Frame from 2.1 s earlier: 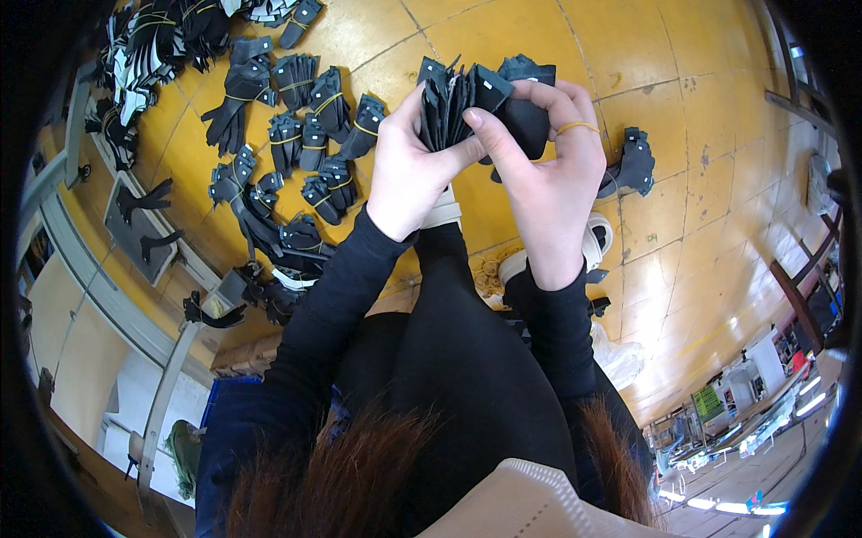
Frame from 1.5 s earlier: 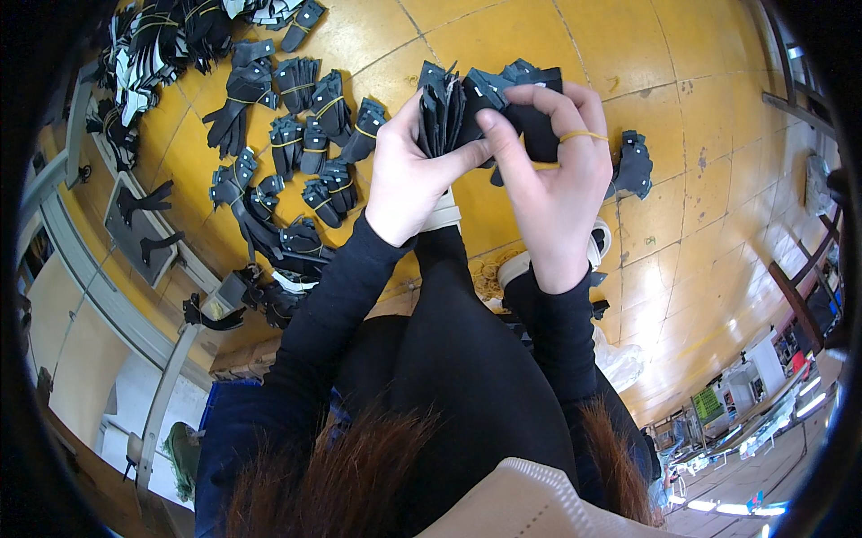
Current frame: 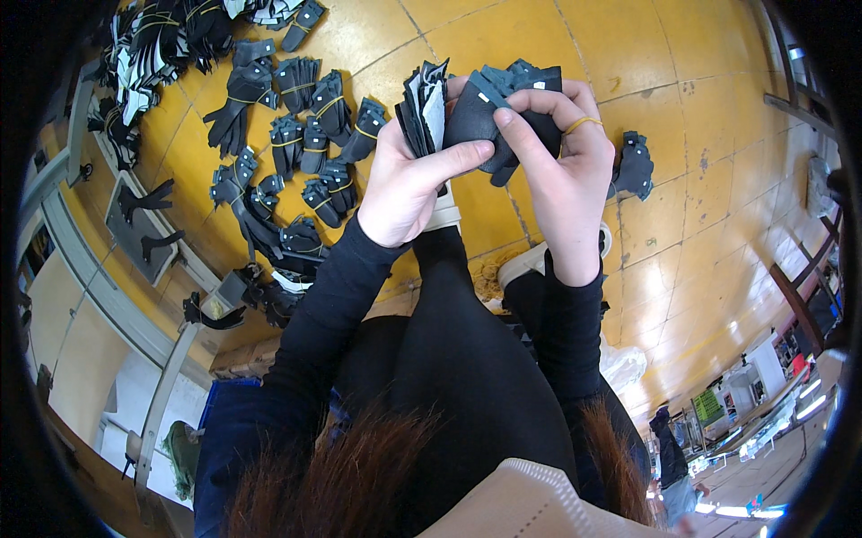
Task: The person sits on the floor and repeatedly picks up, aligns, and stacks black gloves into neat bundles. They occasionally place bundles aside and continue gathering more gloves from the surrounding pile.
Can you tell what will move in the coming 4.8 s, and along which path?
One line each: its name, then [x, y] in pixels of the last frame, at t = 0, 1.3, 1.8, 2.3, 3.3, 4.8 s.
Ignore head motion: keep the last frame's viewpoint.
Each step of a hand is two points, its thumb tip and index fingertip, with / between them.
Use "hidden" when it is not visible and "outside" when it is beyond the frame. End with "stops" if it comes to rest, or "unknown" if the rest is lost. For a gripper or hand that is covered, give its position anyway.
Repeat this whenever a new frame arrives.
thick stack of black glove pieces: [465, 116] [453, 113] [444, 111] [461, 116] [468, 117] [469, 113]
left hand: [480, 142]/[474, 91] [455, 137]/[451, 99] [426, 125]/[422, 96] [458, 148]/[453, 113] [469, 137]/[472, 113] [468, 138]/[476, 112]
right hand: [506, 120]/[516, 110] [538, 108]/[533, 95] [524, 114]/[527, 100] [492, 129]/[493, 116] [497, 121]/[508, 112] [484, 124]/[501, 108]

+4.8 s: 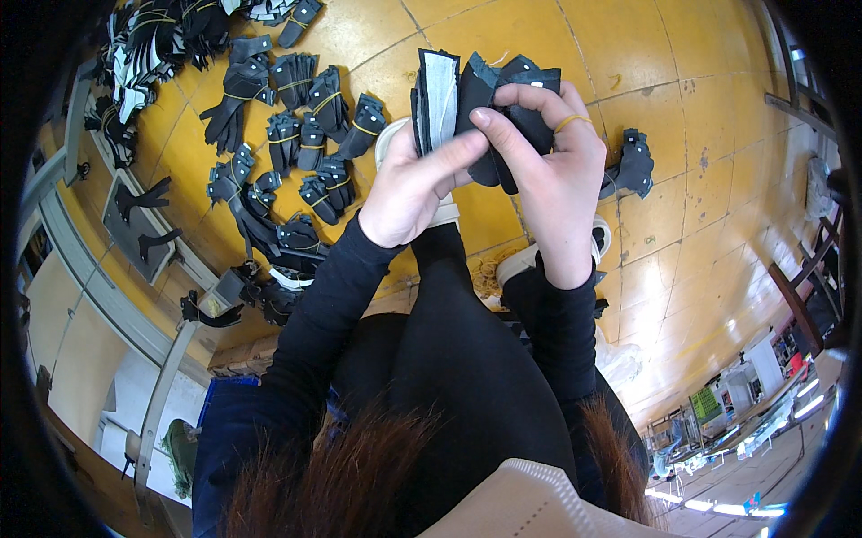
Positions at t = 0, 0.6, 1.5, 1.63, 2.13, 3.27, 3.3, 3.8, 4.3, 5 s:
thick stack of black glove pieces: [469, 110] [473, 113] [474, 113] [471, 112] [474, 115] [487, 116] [487, 118] [481, 114] [489, 119] [488, 112]
left hand: [468, 136]/[476, 109] [485, 143]/[485, 115] [468, 138]/[462, 105] [469, 144]/[463, 106] [434, 115]/[454, 86] [469, 150]/[464, 93] [470, 153]/[464, 93] [435, 136]/[452, 98] [464, 142]/[461, 85] [468, 143]/[462, 78]
right hand: [484, 121]/[502, 105] [501, 123]/[511, 103] [501, 120]/[515, 97] [494, 119]/[510, 97] [476, 122]/[495, 96] [487, 134]/[501, 111] [488, 136]/[501, 113] [487, 126]/[500, 107] [495, 119]/[501, 108] [490, 131]/[506, 80]

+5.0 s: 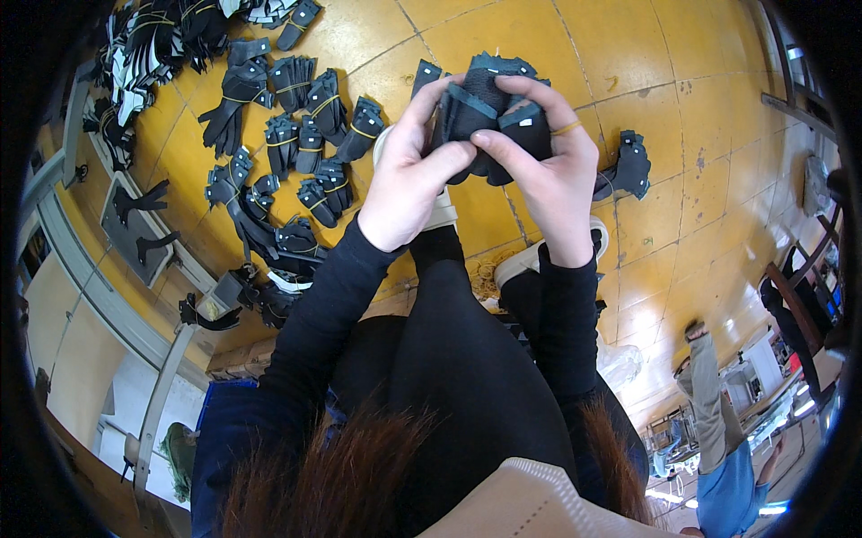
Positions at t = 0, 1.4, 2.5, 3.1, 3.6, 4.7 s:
thick stack of black glove pieces: [485, 114] [465, 113] [481, 166] [449, 192] [408, 127] [370, 169]
small bunch of black glove pieces: hidden [545, 153] hidden hidden [522, 142] [549, 206]
left hand: [466, 145]/[459, 81] [471, 133]/[464, 100] [487, 207]/[498, 154] [471, 199]/[479, 176] [385, 116]/[409, 105] [389, 180]/[367, 159]
right hand: [487, 134]/[503, 83] [561, 100]/[552, 78] [491, 142]/[489, 97] [472, 152]/[468, 111] [524, 135]/[526, 99] [559, 195]/[552, 174]

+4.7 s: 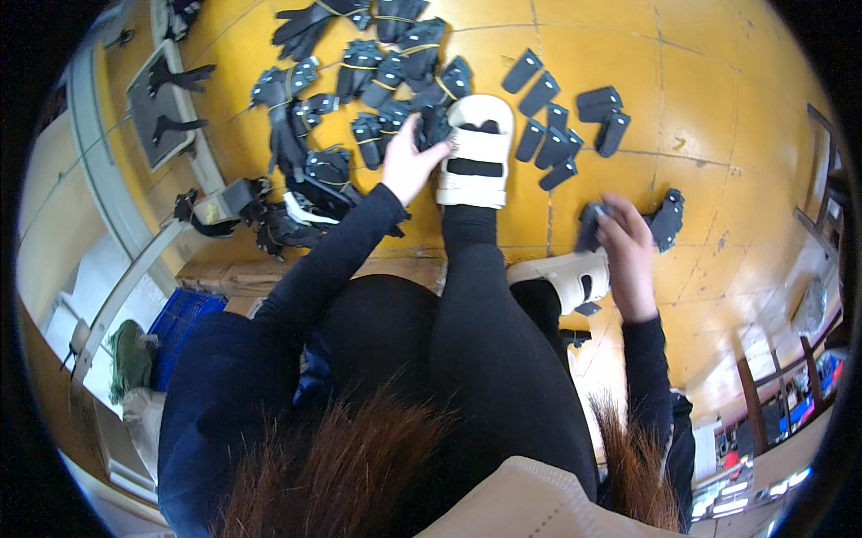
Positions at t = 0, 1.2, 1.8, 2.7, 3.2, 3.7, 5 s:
thick stack of black glove pieces: [432, 128] [587, 371] outside [678, 529] stops
small bunch of black glove pieces: [591, 226] hidden outside hidden hidden hidden hidden
left hand: [448, 145]/[432, 118] [588, 423]/[619, 396] outside outside/[681, 523] [665, 533]/[685, 516] [666, 531]/[687, 519] [650, 534]/[672, 521]
right hand: [605, 219]/[603, 198] [622, 402]/[647, 354] outside [662, 522]/[676, 516] [662, 523]/[669, 519] [661, 517]/[670, 522] [660, 525]/[673, 516]

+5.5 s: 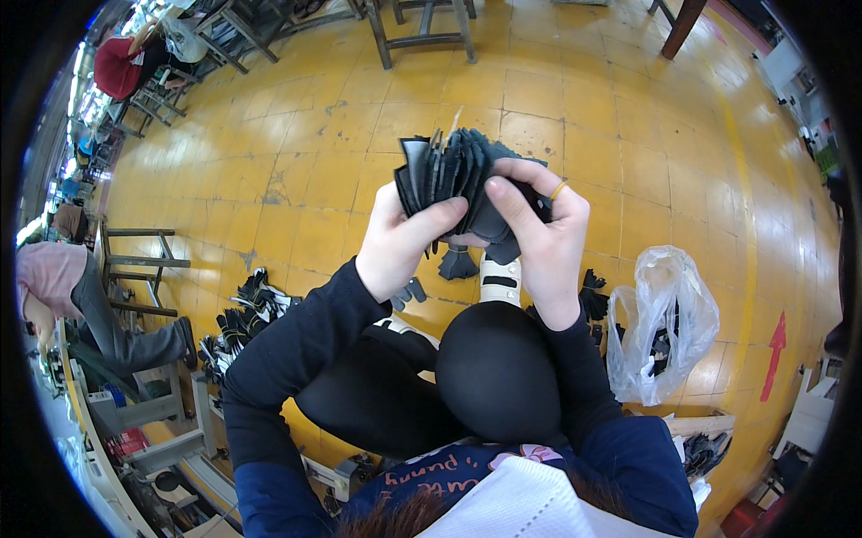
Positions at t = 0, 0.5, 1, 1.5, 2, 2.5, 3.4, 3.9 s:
thick stack of black glove pieces: [458, 182] [454, 184] [449, 177] [454, 179] [448, 172] [441, 170] [325, 268] [376, 363]
small bunch of black glove pieces: hidden hidden hidden [534, 206] [526, 227] [518, 226] [475, 205] [417, 248]
left hand: [454, 205]/[471, 171] [442, 189]/[465, 177] [446, 188]/[463, 169] [445, 204]/[463, 172] [459, 192]/[466, 177] [449, 187]/[460, 176] [327, 260]/[329, 250] [389, 362]/[364, 360]
right hand: [491, 182]/[490, 172] [497, 182]/[491, 181] [505, 176]/[483, 172] [500, 184]/[526, 122] [496, 190]/[500, 169] [499, 181]/[498, 186] [468, 190]/[470, 188] [413, 246]/[417, 242]

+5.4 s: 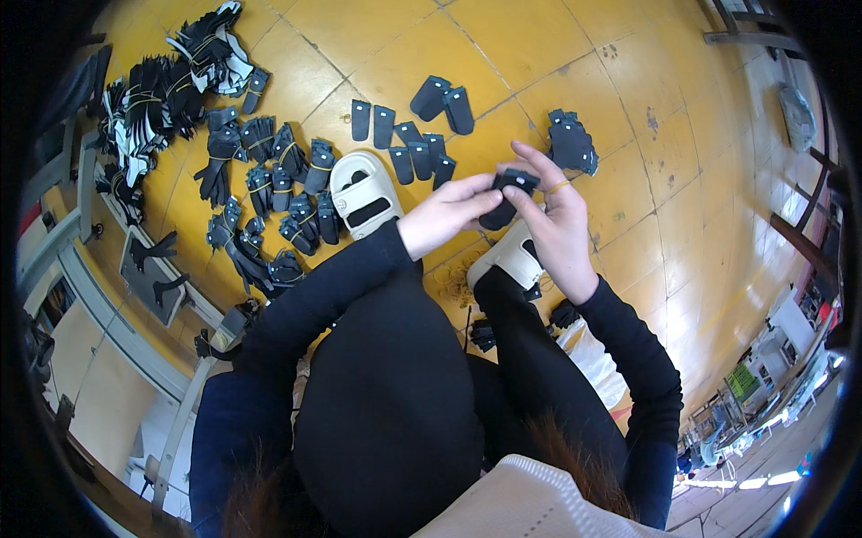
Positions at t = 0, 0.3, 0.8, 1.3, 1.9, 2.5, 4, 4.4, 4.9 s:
small bunch of black glove pieces: [506, 196] [479, 169] [464, 112] [461, 110] [497, 130] [454, 177] [425, 149] [433, 170] [398, 167]
black glove piece with white label: [361, 120] [361, 120] [363, 117] [371, 114] [368, 116] [370, 120] [400, 129] [440, 94] [397, 87]
wide black glove piece: [430, 98] [430, 98] [430, 98] [430, 98] [430, 98] [430, 98] [430, 98] [445, 93] [398, 87]
cluster of narrow black glove pieces: [422, 156] [422, 156] [422, 156] [422, 156] [422, 156] [422, 156] [421, 150] [433, 170] [398, 167]
left hand: [495, 193]/[508, 183] [475, 187]/[479, 153] [383, 131]/[341, 116] [388, 131]/[362, 114] [372, 125]/[339, 112] [373, 127]/[357, 116] [405, 136]/[390, 127] [444, 117]/[435, 98] [412, 95]/[406, 89]
right hand: [513, 196]/[518, 142] [478, 174]/[477, 159] [467, 114]/[478, 97] [456, 118]/[475, 103] [494, 141]/[507, 135] [444, 176]/[459, 168] [417, 156]/[439, 144] [423, 173]/[440, 164] [407, 180]/[411, 157]

